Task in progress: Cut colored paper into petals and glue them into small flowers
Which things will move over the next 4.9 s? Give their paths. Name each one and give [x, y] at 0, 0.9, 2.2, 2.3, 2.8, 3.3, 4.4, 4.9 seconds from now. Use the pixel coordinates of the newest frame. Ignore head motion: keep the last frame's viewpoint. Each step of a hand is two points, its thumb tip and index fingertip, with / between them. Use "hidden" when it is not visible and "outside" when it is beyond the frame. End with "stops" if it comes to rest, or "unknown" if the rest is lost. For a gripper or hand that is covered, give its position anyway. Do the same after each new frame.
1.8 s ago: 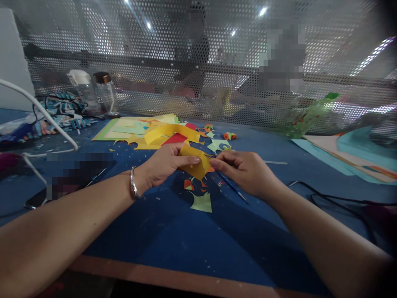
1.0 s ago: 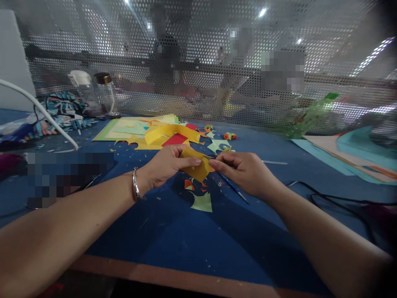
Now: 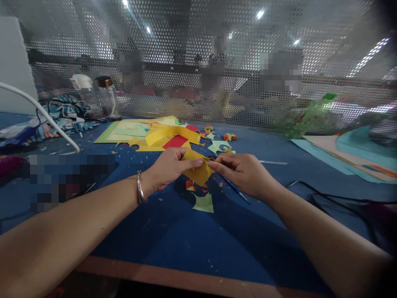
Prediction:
yellow paper piece: [198, 170] [199, 174] [201, 175] [201, 176] [201, 176] [203, 179] [205, 183] [206, 184]
left hand: [207, 162]/[204, 163] [209, 165]/[205, 167] [208, 166]/[207, 168] [208, 166]/[207, 168] [210, 167]/[207, 169] [210, 169]/[207, 173] [211, 172]/[212, 179] [213, 173]/[212, 180]

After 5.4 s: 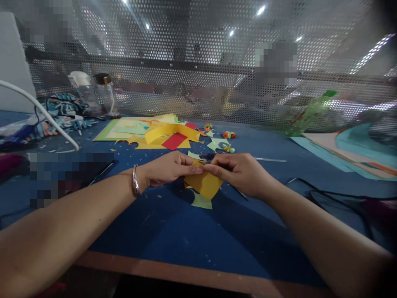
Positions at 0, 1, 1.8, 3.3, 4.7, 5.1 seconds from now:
yellow paper piece: [204, 182] [205, 184] [173, 165] [165, 151] stops
left hand: [211, 172]/[212, 178] [211, 174]/[205, 184] [182, 158]/[170, 162] [208, 142]/[202, 142] [210, 136]/[205, 139] [215, 139]/[211, 141]
right hand: [204, 166]/[211, 176] [203, 168]/[215, 178] [207, 163]/[220, 169] [215, 161]/[222, 165] [210, 147]/[206, 146] [214, 139]/[213, 141]

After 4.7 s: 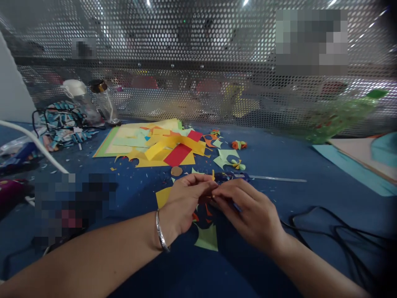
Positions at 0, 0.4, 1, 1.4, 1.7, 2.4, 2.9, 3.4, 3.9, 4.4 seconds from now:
small yellow paper petal: [213, 175] [220, 181] [221, 187] [222, 185] [222, 188] [222, 186] [223, 194] [225, 190] [208, 173] [205, 169]
left hand: [219, 181]/[213, 182] [225, 186]/[221, 188] [229, 194]/[223, 194] [226, 193]/[221, 194] [227, 192]/[221, 195] [223, 194]/[221, 197] [226, 201]/[223, 208] [227, 200]/[221, 200] [214, 178]/[206, 173] [211, 174]/[205, 171]
right hand: [219, 197]/[214, 197] [224, 187]/[223, 188] [223, 188]/[223, 187] [225, 188]/[225, 185] [224, 187]/[223, 185] [223, 187]/[222, 187] [225, 187]/[224, 192] [226, 187]/[226, 193] [232, 186]/[235, 193] [240, 202]/[245, 208]

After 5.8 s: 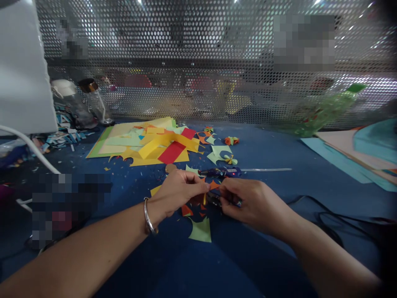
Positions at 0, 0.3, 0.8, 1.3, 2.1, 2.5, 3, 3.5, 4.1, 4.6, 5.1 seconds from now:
dark red thread snips: [223, 199] [225, 197] [219, 199] [219, 201] [219, 200] [218, 200] [218, 201] [217, 204] [221, 209] stops
thin blue paintbrush: hidden hidden hidden hidden hidden hidden hidden hidden [229, 185] [252, 172] [260, 184]
small yellow paper petal: [205, 198] [206, 196] [205, 195] [205, 199] [204, 198] hidden hidden hidden hidden [200, 175] [201, 173]
left hand: [214, 189]/[202, 194] [219, 191]/[209, 192] [211, 192]/[212, 188] [213, 196]/[215, 179] [211, 196]/[210, 181] [208, 197]/[210, 185] [209, 197]/[209, 185] [206, 193]/[204, 182] [200, 174]/[192, 162] [203, 175]/[198, 167] [201, 173]/[197, 166]
right hand: [225, 198]/[225, 201] [224, 197]/[224, 200] [217, 192]/[219, 202] [219, 196]/[221, 206] [215, 197]/[219, 206] [214, 198]/[218, 203] [215, 197]/[217, 204] [216, 195]/[220, 204] [225, 184]/[224, 189] [239, 175]/[236, 173] [242, 183]/[234, 178]

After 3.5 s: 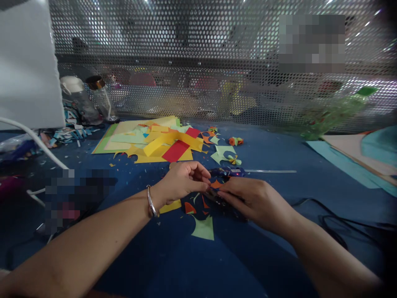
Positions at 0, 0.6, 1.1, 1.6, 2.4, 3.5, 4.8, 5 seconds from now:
thin blue paintbrush: hidden [237, 182] [263, 169] [272, 181] [267, 186] [266, 189] [260, 192] [259, 194]
left hand: [212, 191]/[209, 179] [205, 172]/[197, 160] [209, 173]/[204, 164] [207, 171]/[203, 164] [207, 171]/[203, 165] [204, 170]/[201, 165] [208, 170]/[201, 166] [210, 173]/[202, 166]
right hand: [222, 193]/[225, 202] [231, 182]/[229, 187] [246, 173]/[243, 171] [249, 181]/[241, 176] [241, 188]/[235, 180] [241, 188]/[235, 182] [238, 188]/[230, 184] [238, 187]/[232, 184]

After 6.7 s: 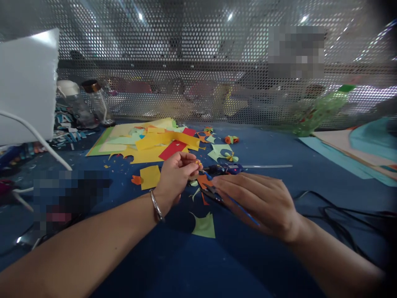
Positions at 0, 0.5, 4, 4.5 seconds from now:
thin blue paintbrush: [237, 204] [252, 210] stops
small yellow paper petal: [198, 164] [205, 174] hidden hidden
left hand: [200, 163]/[194, 159] [206, 178]/[203, 156] [192, 178]/[191, 167] [170, 147]/[170, 142]
right hand: [225, 195]/[213, 190] [231, 188]/[243, 196] unknown

